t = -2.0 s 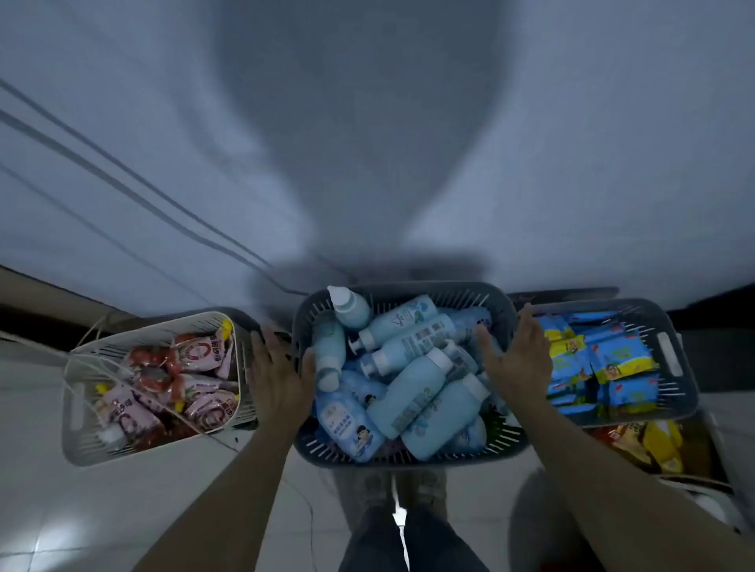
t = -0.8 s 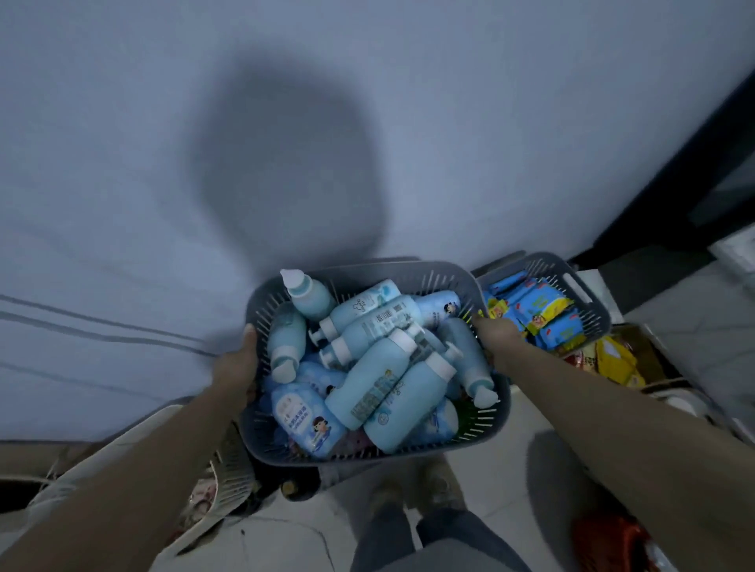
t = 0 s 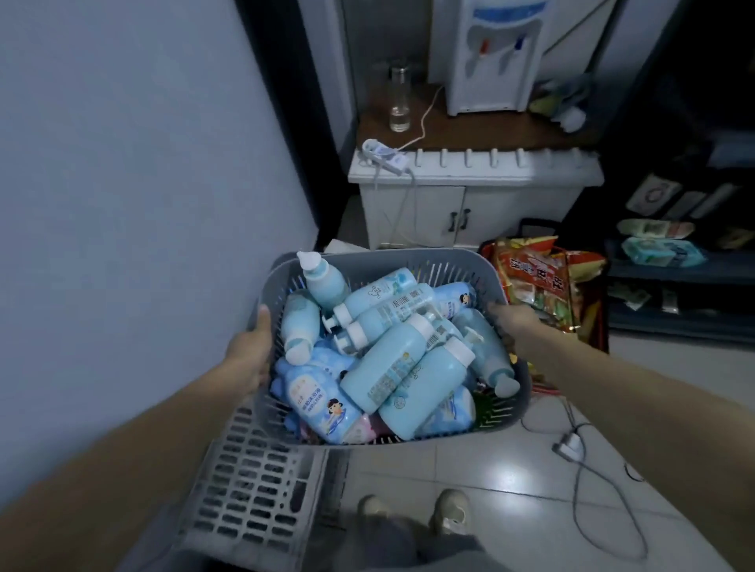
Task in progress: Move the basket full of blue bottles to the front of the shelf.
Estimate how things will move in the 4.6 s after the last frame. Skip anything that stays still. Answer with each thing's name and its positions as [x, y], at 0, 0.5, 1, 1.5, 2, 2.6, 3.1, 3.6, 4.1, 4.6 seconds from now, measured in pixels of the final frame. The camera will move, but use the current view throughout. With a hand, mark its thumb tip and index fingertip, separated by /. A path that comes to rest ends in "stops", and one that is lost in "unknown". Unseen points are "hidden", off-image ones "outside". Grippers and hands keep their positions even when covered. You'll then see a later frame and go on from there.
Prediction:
gray plastic basket: [393, 348] [574, 359] outside outside hidden hidden hidden hidden hidden hidden
left hand: [262, 305]/[279, 347] [481, 248]/[468, 296] outside/[676, 352] outside unknown
right hand: [485, 303]/[491, 321] [719, 384]/[725, 413] outside outside unknown

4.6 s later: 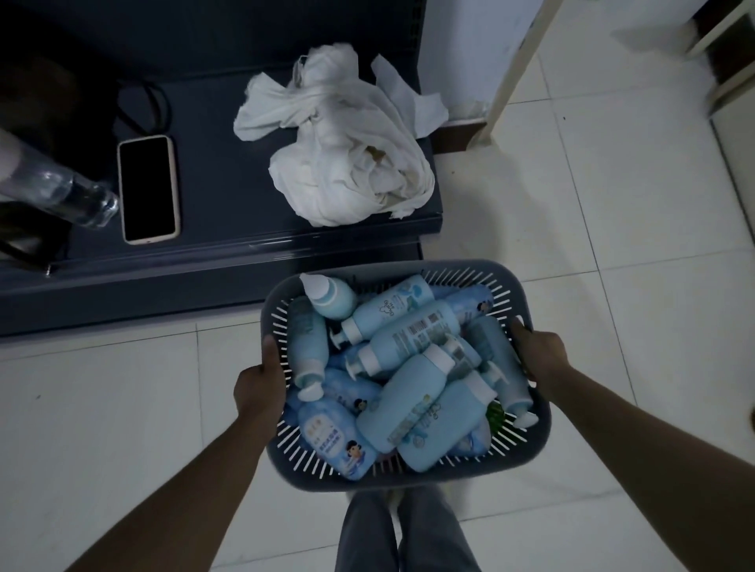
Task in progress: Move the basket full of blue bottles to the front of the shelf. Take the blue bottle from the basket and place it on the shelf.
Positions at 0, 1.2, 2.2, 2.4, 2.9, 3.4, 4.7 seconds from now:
gray plastic basket: [403, 375] [385, 366] stops
light blue pump bottle: [403, 400] [403, 400] [384, 367] [356, 351] outside hidden hidden
light blue pump bottle: [445, 422] [445, 422] [423, 384] [424, 359] [239, 172] outside hidden
left hand: [267, 335]/[278, 378] [397, 394]/[353, 360] [407, 423]/[382, 370] [386, 427]/[370, 377] unknown
right hand: [509, 317]/[508, 345] [473, 406]/[506, 417] [404, 409]/[421, 398] [389, 418]/[413, 373] unknown

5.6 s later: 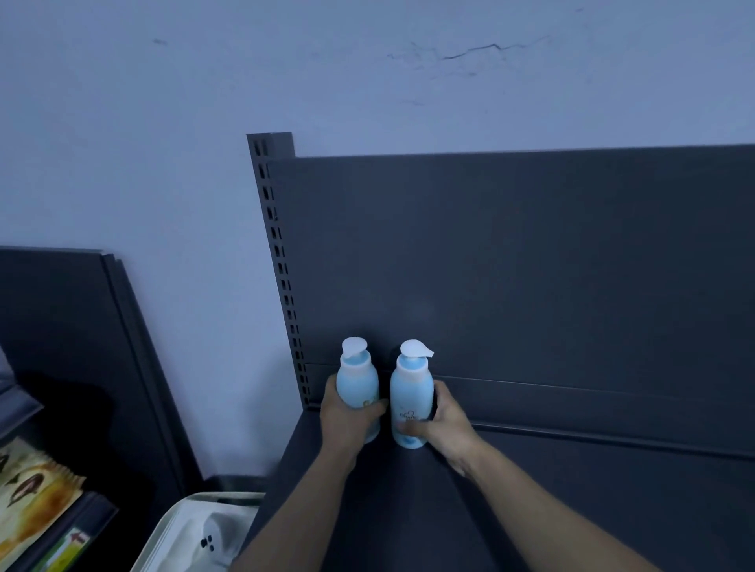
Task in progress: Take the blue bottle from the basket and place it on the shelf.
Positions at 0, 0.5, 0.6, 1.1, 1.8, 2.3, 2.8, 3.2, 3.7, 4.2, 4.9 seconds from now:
left hand: [389, 406]/[361, 381] [394, 413]/[362, 385] [394, 418]/[356, 384] [421, 313]/[383, 257] outside unknown
right hand: [396, 430]/[410, 388] [404, 432]/[418, 390] [407, 434]/[419, 390] [469, 310]/[501, 251] outside unknown

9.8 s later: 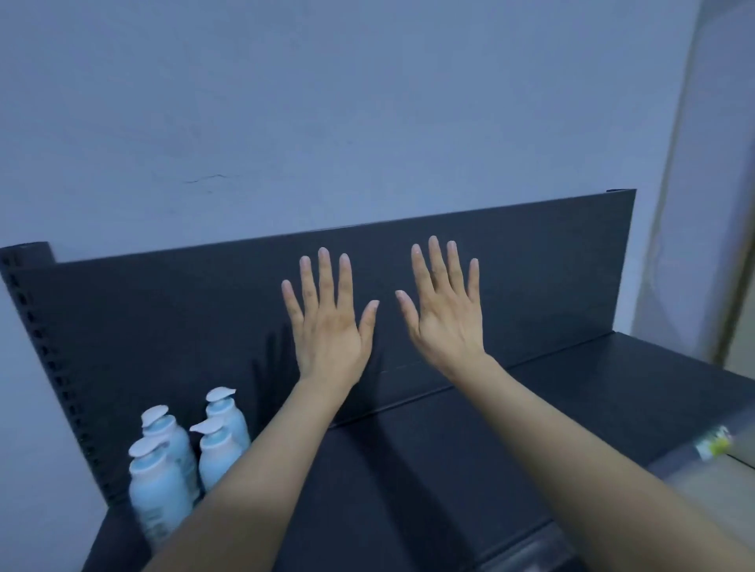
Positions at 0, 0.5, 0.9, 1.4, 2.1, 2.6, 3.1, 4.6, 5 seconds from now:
light blue pump bottle: hidden outside outside outside outside outside outside outside [585, 498]
left hand: [371, 297]/[336, 258] [626, 315]/[586, 271] outside outside outside outside outside outside/[725, 469] [630, 562]/[558, 531]
right hand: [402, 289]/[420, 249] [656, 310]/[676, 271] outside outside outside outside outside outside [639, 565]/[581, 495]

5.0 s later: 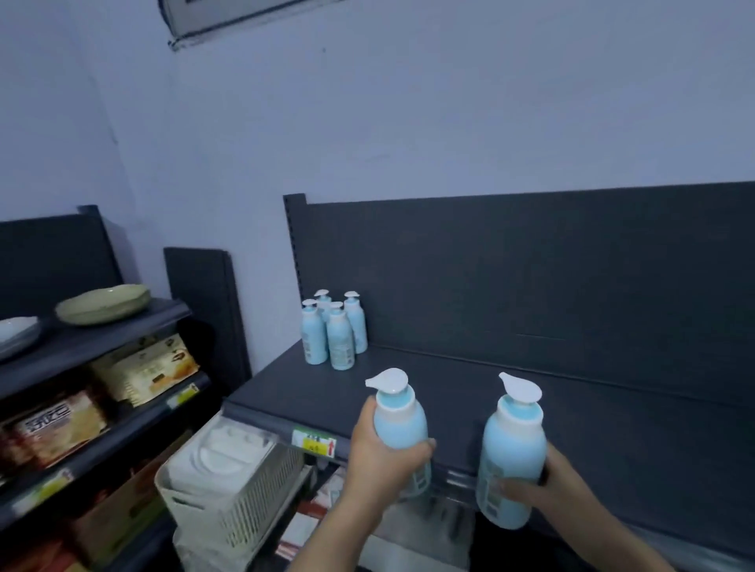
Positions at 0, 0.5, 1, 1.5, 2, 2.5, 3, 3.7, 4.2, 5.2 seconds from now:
light blue pump bottle: [402, 436] [277, 362] [256, 333] [259, 324] [264, 319] [247, 295] [247, 295] hidden hidden hidden
light blue pump bottle: [511, 458] [367, 382] [327, 367] [326, 365] [329, 361] [328, 367] [328, 367] hidden hidden hidden
left hand: [434, 446]/[406, 406] [319, 381]/[299, 360] [297, 362]/[286, 344] [305, 365]/[299, 343] [306, 372]/[305, 349] [289, 341]/[275, 324] [352, 239]/[341, 213] [613, 297]/[588, 246] outside outside
right hand: [494, 502]/[492, 442] [348, 400]/[353, 368] [305, 376]/[321, 350] [300, 378]/[323, 351] [305, 378]/[327, 356] [306, 363]/[334, 344] [371, 234]/[395, 207] [663, 307]/[732, 262] outside outside

